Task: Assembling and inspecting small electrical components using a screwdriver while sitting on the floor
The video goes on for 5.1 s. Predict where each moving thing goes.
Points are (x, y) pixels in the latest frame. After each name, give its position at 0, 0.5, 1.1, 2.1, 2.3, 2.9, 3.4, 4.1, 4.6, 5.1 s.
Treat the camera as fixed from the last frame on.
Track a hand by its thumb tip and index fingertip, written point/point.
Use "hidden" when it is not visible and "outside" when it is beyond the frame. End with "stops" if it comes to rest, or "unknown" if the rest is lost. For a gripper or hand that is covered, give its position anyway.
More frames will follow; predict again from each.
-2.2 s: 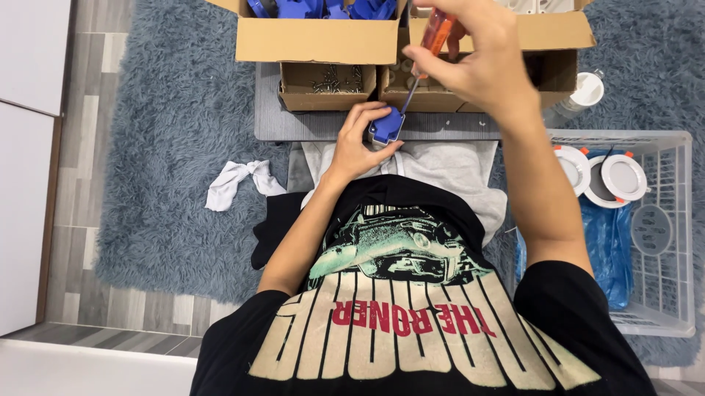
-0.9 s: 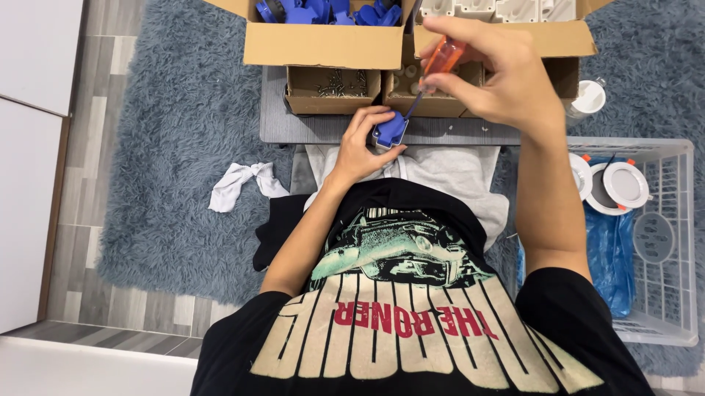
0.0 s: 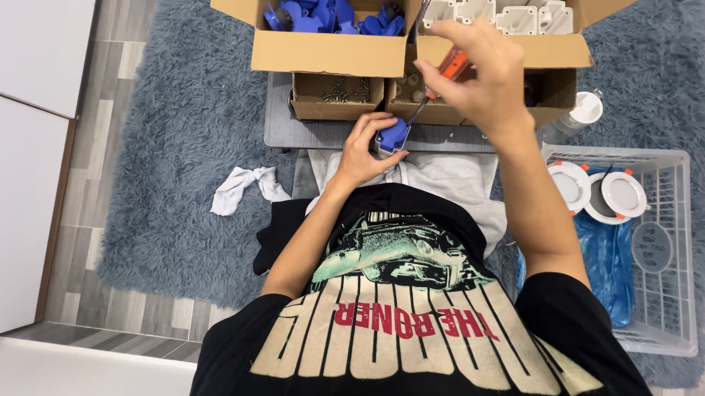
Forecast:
orange-handled screwdriver: (437, 84) (434, 84) (461, 77) (408, 91) (409, 92) (451, 90) (458, 93) (465, 106) (466, 113) (478, 121)
small metal screw: hidden hidden hidden hidden hidden hidden (356, 90) (355, 107) (371, 117) (393, 141)
left hand: (404, 154)/(395, 122) (405, 153)/(394, 122) (405, 154)/(394, 123) (401, 152)/(396, 119) (403, 154)/(397, 119) (360, 95)/(360, 76) (360, 94)/(360, 86) (361, 111)/(352, 106) (376, 122)/(366, 123) (401, 147)/(396, 140)
right hand: (422, 62)/(434, 26) (432, 91)/(430, 28) (465, 58)/(506, 11) (411, 90)/(428, 72) (409, 92)/(427, 75) (485, 86)/(513, 74) (502, 87)/(526, 75) (512, 101)/(535, 89) (487, 117)/(522, 101) (497, 120)/(550, 75)

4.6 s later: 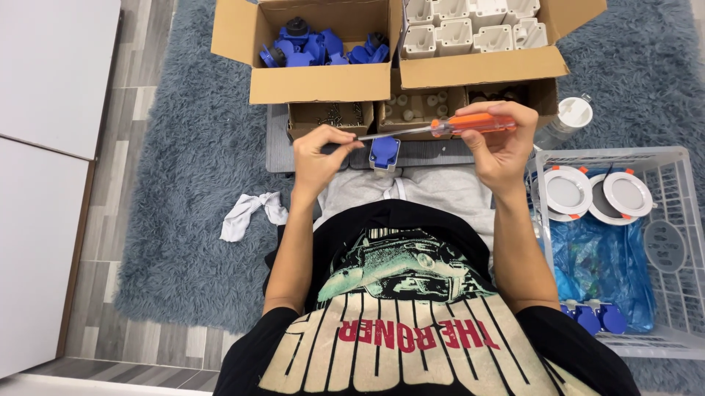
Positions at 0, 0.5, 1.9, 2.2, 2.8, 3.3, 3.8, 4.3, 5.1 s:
orange-handled screwdriver: (441, 128) (452, 133) (446, 109) (439, 111) (415, 110) (415, 108) (418, 107) (413, 114) (411, 118)
small metal screw: (357, 139) (380, 159) (401, 154) (399, 153) (397, 153) (397, 153) (397, 154) stops
left hand: (362, 143)/(353, 144) (389, 164)/(383, 157) (405, 174)/(390, 141) (405, 173)/(390, 141) (403, 171)/(390, 142) (403, 170)/(390, 142) stops
right hand: (461, 129)/(492, 111) (471, 132)/(511, 86) (452, 99)/(471, 55) (444, 100)/(463, 58) (421, 113)/(417, 60) (410, 106)/(409, 56) (400, 106)/(412, 56) (416, 120)/(401, 66) (407, 123)/(399, 79)

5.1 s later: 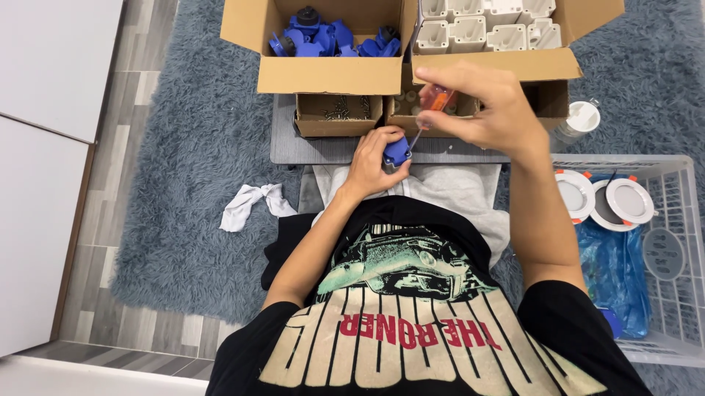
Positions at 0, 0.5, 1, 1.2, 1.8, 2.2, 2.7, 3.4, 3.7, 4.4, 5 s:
orange-handled screwdriver: (428, 113) (425, 121) (426, 122) (426, 120) (429, 124) (426, 129) (427, 128) (429, 123) (426, 131) (455, 146) (398, 224)
right hand: (424, 119)/(419, 73) (436, 123)/(419, 69) (407, 109)/(418, 74) (434, 126)/(412, 75) (419, 116)/(419, 79) (427, 140)/(416, 91) (436, 136)/(417, 80) (429, 122)/(420, 69) (418, 132)/(415, 94) (431, 133)/(450, 114) (375, 230)/(366, 214)

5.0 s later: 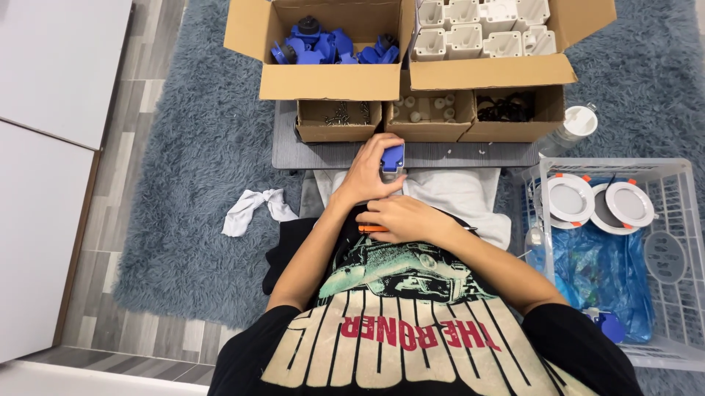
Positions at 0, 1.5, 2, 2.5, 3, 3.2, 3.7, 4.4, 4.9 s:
white socket box with blue cover: (392, 161) (408, 185) (415, 176) (406, 184) (410, 182) (412, 181) (417, 181) stops
left hand: (404, 179)/(402, 141) (397, 174)/(411, 161) (413, 197)/(409, 161) (398, 183)/(408, 167) (409, 212)/(408, 163) (407, 202)/(407, 160) (409, 200)/(410, 162) (407, 202)/(407, 163) (404, 199)/(405, 157)
right hand: (375, 235)/(365, 220) (418, 203)/(414, 171) (421, 189)/(426, 153) (409, 201)/(409, 173) (416, 190)/(423, 159) (412, 196)/(422, 161) (413, 197)/(424, 159) stops

